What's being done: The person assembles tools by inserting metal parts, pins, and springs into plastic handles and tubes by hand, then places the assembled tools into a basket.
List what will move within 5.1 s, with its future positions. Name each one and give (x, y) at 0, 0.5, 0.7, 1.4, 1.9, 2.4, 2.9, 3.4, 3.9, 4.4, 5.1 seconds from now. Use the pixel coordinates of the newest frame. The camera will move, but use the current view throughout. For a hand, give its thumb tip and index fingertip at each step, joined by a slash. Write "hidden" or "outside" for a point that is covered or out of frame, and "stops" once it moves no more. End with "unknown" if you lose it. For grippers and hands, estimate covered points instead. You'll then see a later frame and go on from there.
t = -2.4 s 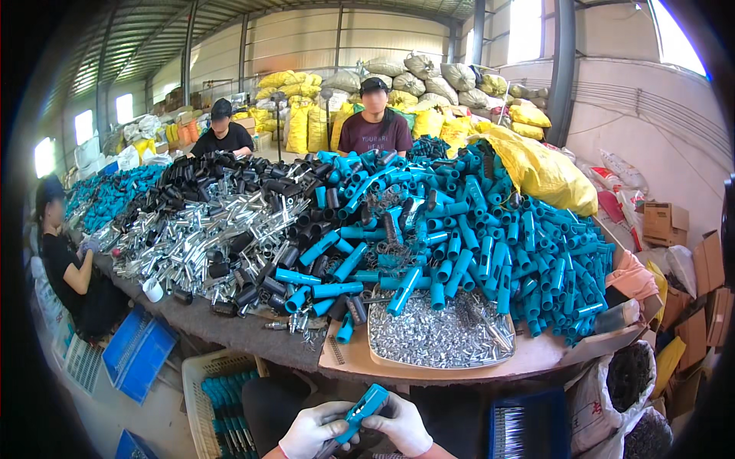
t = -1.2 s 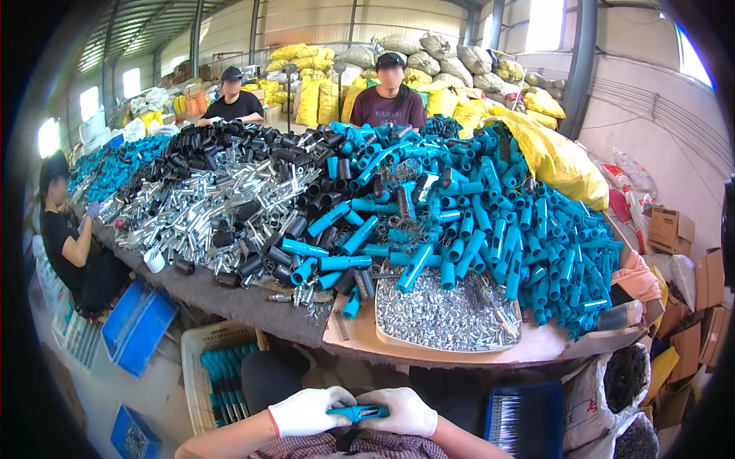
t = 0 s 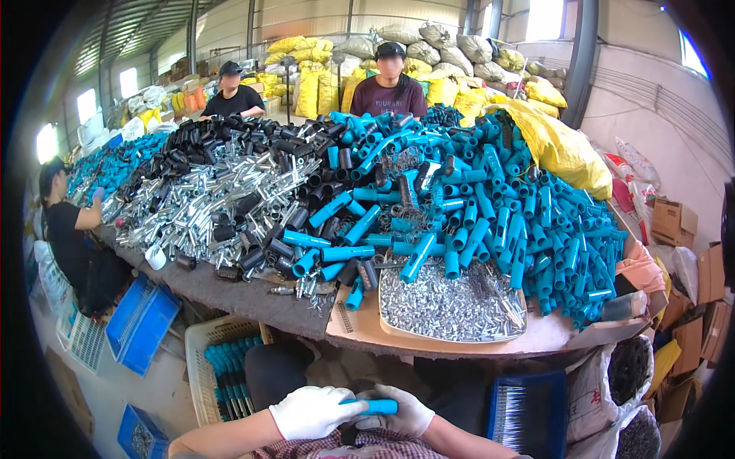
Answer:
teal plastic handle with metal tube: (367, 407) (366, 404) (362, 401) (348, 392) (319, 360) (332, 355) (335, 356) (335, 358) (316, 344) (260, 319) (271, 319)
left hand: (344, 418)/(369, 404) (343, 418)/(361, 402) (341, 417)/(357, 399) (328, 410)/(335, 388) (312, 371)/(317, 352) (331, 378)/(322, 351) (331, 380)/(325, 351) (332, 382)/(325, 354) (311, 368)/(311, 343) (261, 340)/(253, 314) (270, 344)/(267, 319)
right hand: (382, 384)/(354, 397) (382, 376)/(350, 393) (381, 372)/(348, 390) (371, 362)/(339, 377) (339, 364)/(333, 359) (346, 359)/(342, 359) (349, 357)/(341, 358) (352, 360)/(344, 361) (354, 365)/(349, 368) (315, 338)/(297, 340) (303, 329)/(281, 329)

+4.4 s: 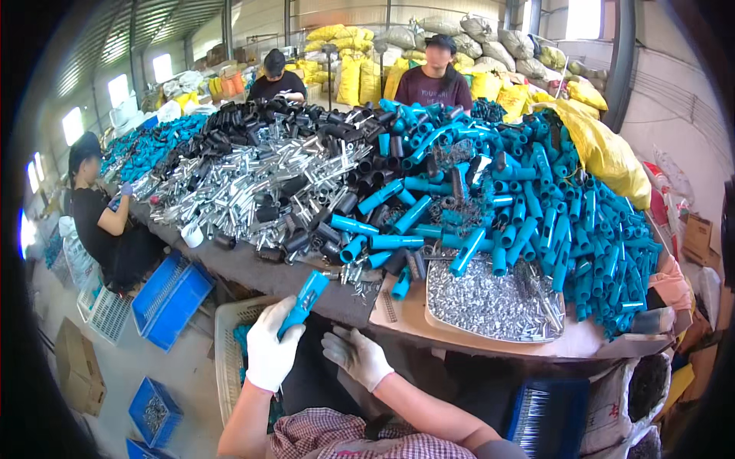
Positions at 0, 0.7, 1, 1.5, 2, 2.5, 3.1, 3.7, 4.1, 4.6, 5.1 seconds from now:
teal plastic handle with metal tube: (302, 305) (313, 305) (317, 316) (326, 326) (330, 354) (333, 410) (359, 383) (402, 365) (402, 365) (385, 367) (346, 348)
black plastic end cap: (416, 264) (416, 264) (416, 264) (416, 264) (416, 264) (416, 264) (416, 264) (416, 264) (416, 264) (416, 264) (408, 279)
left hand: (300, 327)/(295, 299) (308, 330)/(308, 305) (312, 335)/(310, 311) (322, 345)/(317, 314) (321, 376)/(329, 350) (319, 445)/(328, 398) (343, 402)/(360, 373) (384, 373)/(402, 357) (391, 377)/(403, 357) (372, 382)/(383, 363) (324, 353)/(350, 340)
right hand: (354, 326)/(335, 327) (342, 316)/(319, 314) (340, 324)/(327, 317) (342, 331)/(341, 324) (374, 358)/(369, 360) (210, 382)/(195, 382) (477, 331)/(472, 323) (506, 298)/(506, 296) (409, 375)/(406, 367) (387, 370)/(390, 344) (411, 271)/(425, 251)

